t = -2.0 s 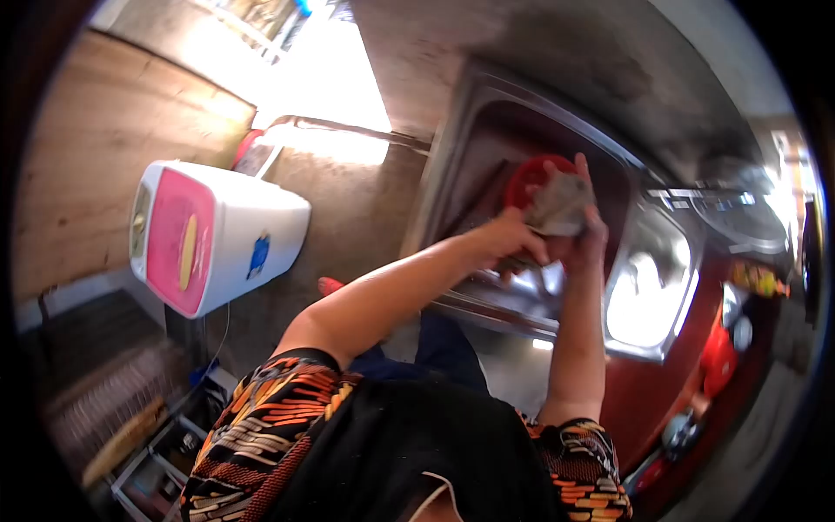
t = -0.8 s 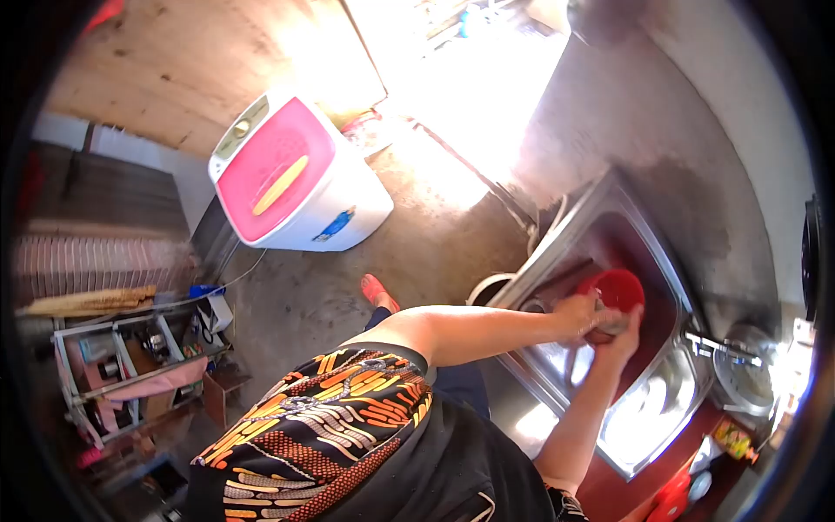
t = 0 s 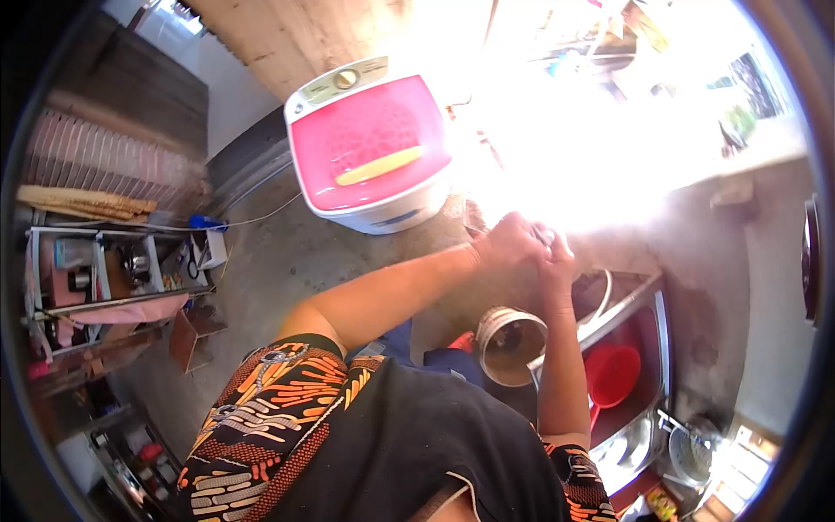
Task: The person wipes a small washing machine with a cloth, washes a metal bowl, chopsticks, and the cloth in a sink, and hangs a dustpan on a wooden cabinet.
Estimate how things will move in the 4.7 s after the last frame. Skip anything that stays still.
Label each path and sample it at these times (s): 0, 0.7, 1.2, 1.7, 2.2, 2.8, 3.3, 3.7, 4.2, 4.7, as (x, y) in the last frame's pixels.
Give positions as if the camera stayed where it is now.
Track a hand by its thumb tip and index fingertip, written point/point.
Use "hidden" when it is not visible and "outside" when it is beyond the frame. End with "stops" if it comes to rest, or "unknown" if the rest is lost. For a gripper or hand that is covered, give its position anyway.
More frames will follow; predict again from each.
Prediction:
orange and grey cleaning cloth: (538, 235) (322, 127) (385, 90) (323, 113) (320, 98) (344, 77) (399, 124) (380, 76) (358, 112) (318, 145)
left hand: (543, 250)/(541, 239) (309, 160)/(295, 145) (316, 157)/(301, 142) (319, 171)/(303, 155) (317, 164)/(294, 149) (317, 160)/(294, 144) (318, 160)/(296, 144) (318, 162)/(297, 145) (315, 161)/(296, 150) (261, 159)/(254, 166)
right hand: (535, 248)/(544, 238) (321, 131)/(317, 120) (381, 91)/(389, 72) (298, 145)/(286, 127) (288, 130)/(285, 109) (343, 80)/(350, 57) (398, 130)/(410, 103) (382, 66)/(399, 46) (338, 127)/(347, 100) (301, 190)/(288, 173)

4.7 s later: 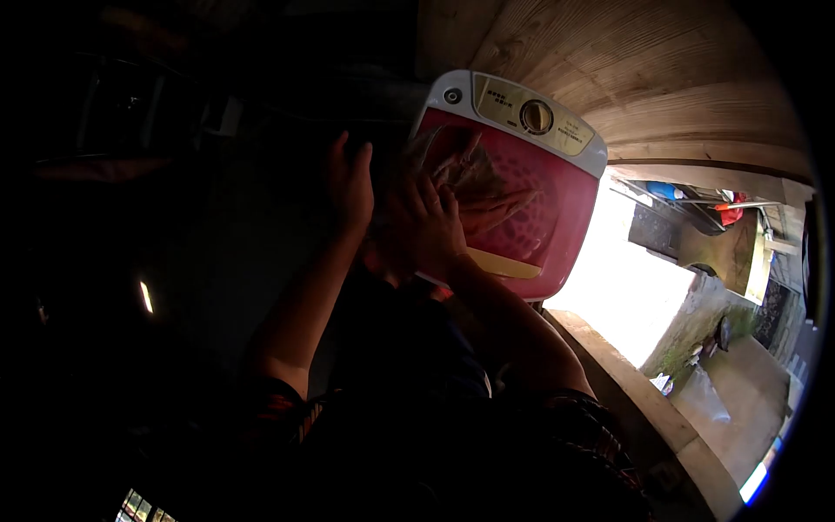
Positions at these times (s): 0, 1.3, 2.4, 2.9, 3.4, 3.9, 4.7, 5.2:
orange and grey cleaning cloth: (457, 189) (518, 254) (561, 257) (461, 276) (434, 262) (419, 254) (427, 205) (468, 125)
left hand: (369, 145)/(350, 134) (463, 160)/(462, 136) (477, 173)/(472, 139) (453, 172)/(454, 141) (379, 271)/(387, 255) (352, 228)/(358, 216) (433, 136)/(419, 135) (499, 63)/(484, 67)
right hand: (398, 229)/(396, 193) (514, 263)/(527, 243) (576, 270)/(566, 267) (460, 275)/(449, 265) (419, 264)/(403, 265) (439, 286)/(439, 278) (588, 233)/(578, 230) (588, 233)/(582, 235)

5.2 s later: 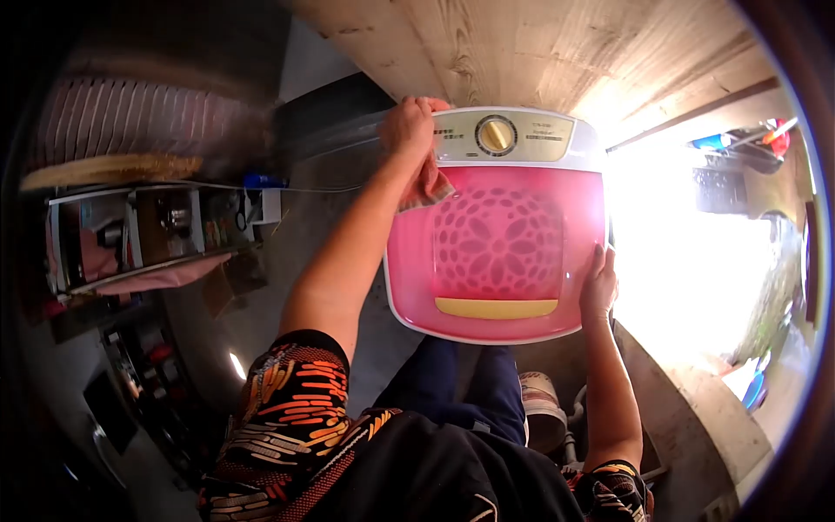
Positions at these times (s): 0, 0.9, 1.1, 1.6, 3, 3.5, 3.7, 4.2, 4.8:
orange and grey cleaning cloth: (425, 176) (516, 118) (546, 138) (561, 254) (527, 326) (462, 366) (536, 462) outside (576, 497)
left hand: (426, 99)/(420, 108) (600, 129)/(590, 127) (620, 188)/(610, 182) (571, 336)/(585, 328) (421, 273)/(393, 241) (421, 264)/(396, 232) (417, 252)/(397, 219) (431, 349)/(428, 327) (397, 406)/(399, 397)
right hand: (600, 247)/(601, 247) (595, 256)/(603, 256) (602, 260)/(608, 260) (590, 289)/(609, 267) (527, 335)/(526, 339) (471, 401)/(469, 381) (520, 503)/(534, 479) outside outside/(538, 521)

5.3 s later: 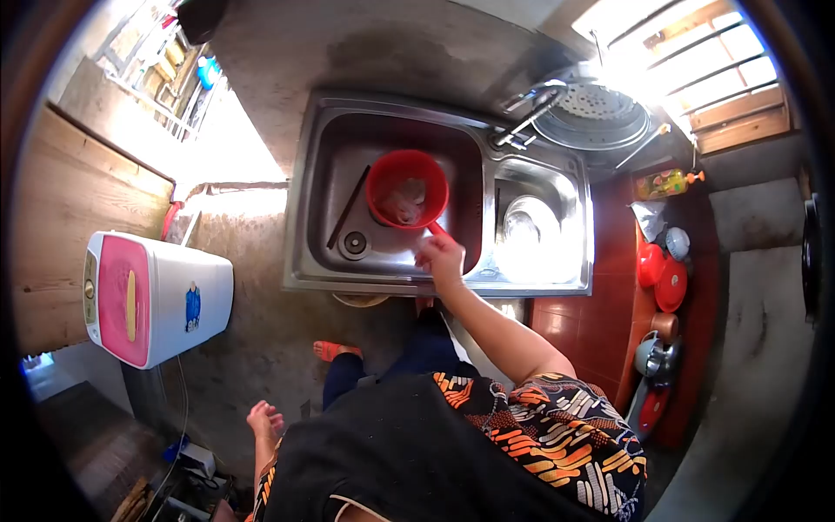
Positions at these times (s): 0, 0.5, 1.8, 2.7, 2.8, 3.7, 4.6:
stainless steel bowl: (530, 235) (530, 235) (531, 229) (343, 234) (349, 233) (501, 214) (503, 212)
grey dishcloth: hidden hidden hidden (418, 193) (444, 183) (536, 232) (513, 216)
left hand: (264, 402)/(263, 397) (385, 288)/(381, 275) (464, 214)/(442, 199) (351, 253)/(329, 226) (355, 248)/(336, 221) (518, 208)/(506, 175) (510, 210)/(502, 180)
right hand: (426, 237)/(426, 242) (540, 136)/(528, 138) (564, 216)/(564, 218) (414, 180)/(414, 179) (450, 175)/(449, 172) (544, 242)/(543, 242) (503, 220)/(496, 215)

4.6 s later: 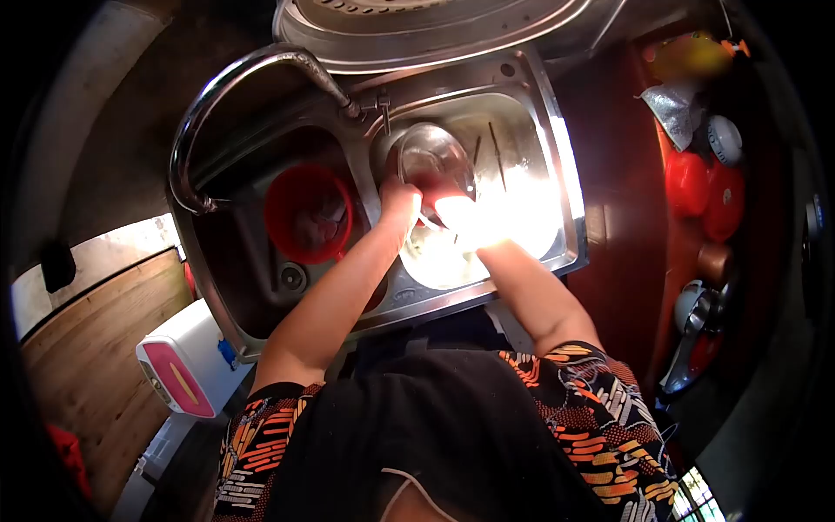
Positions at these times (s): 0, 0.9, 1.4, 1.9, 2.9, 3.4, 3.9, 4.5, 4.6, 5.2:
stainless steel bowl: (434, 172) (446, 173) (459, 196) (459, 200) (447, 219) (372, 218) (393, 219) (237, 292) (232, 299) (223, 303)
grey dishcloth: (437, 187) (442, 186) (458, 199) (448, 232) hidden hidden (396, 201) (314, 223) (308, 231) (304, 208)
left hand: (414, 196)/(395, 149) (417, 195)/(402, 165) (432, 210)/(435, 194) (430, 215)/(434, 196) (374, 191)/(394, 200) (297, 217)/(333, 214) (365, 181)/(397, 186) (204, 309)/(226, 301) (201, 323)/(218, 315) (203, 326)/(217, 313)
right hand: (418, 203)/(413, 194) (418, 223)/(424, 211) (469, 201)/(474, 183) (456, 222)/(457, 210) (487, 161)/(484, 162) (427, 176)/(432, 174) (399, 207)/(389, 180) (329, 219)/(324, 207) (311, 233)/(301, 227) (303, 228)/(294, 212)

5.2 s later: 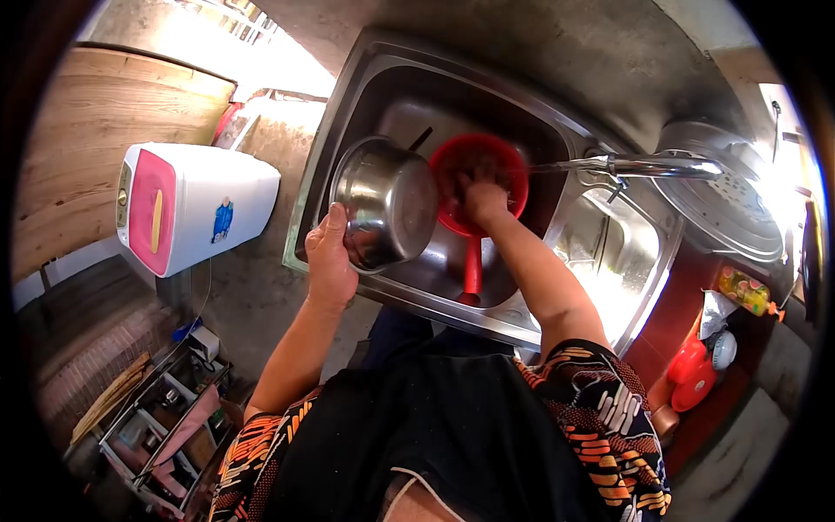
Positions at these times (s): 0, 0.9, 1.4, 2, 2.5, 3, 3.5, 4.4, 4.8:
stainless steel bowl: (384, 204) (493, 199) (509, 186) (470, 186) (465, 145) (465, 199) (468, 176) (452, 178) (463, 193)
grey dishcloth: (475, 176) (514, 236) (512, 132) (490, 143) (507, 199) (523, 218) (501, 219) (439, 191) (436, 146)
left hand: (330, 206)/(357, 204) (461, 170)/(481, 178) (511, 202)/(507, 180) (450, 239)/(464, 217) (449, 221)/(450, 203) (426, 234)/(433, 234) (444, 189)/(420, 157) (426, 201)/(415, 159) (426, 211)/(422, 173)
right hand: (458, 190)/(461, 170) (507, 233)/(515, 221) (491, 124)/(491, 123) (491, 135)/(491, 116) (503, 139)/(475, 136) (537, 191)/(531, 182) (501, 207)/(504, 193) (440, 199)/(437, 176) (430, 157)/(427, 145)

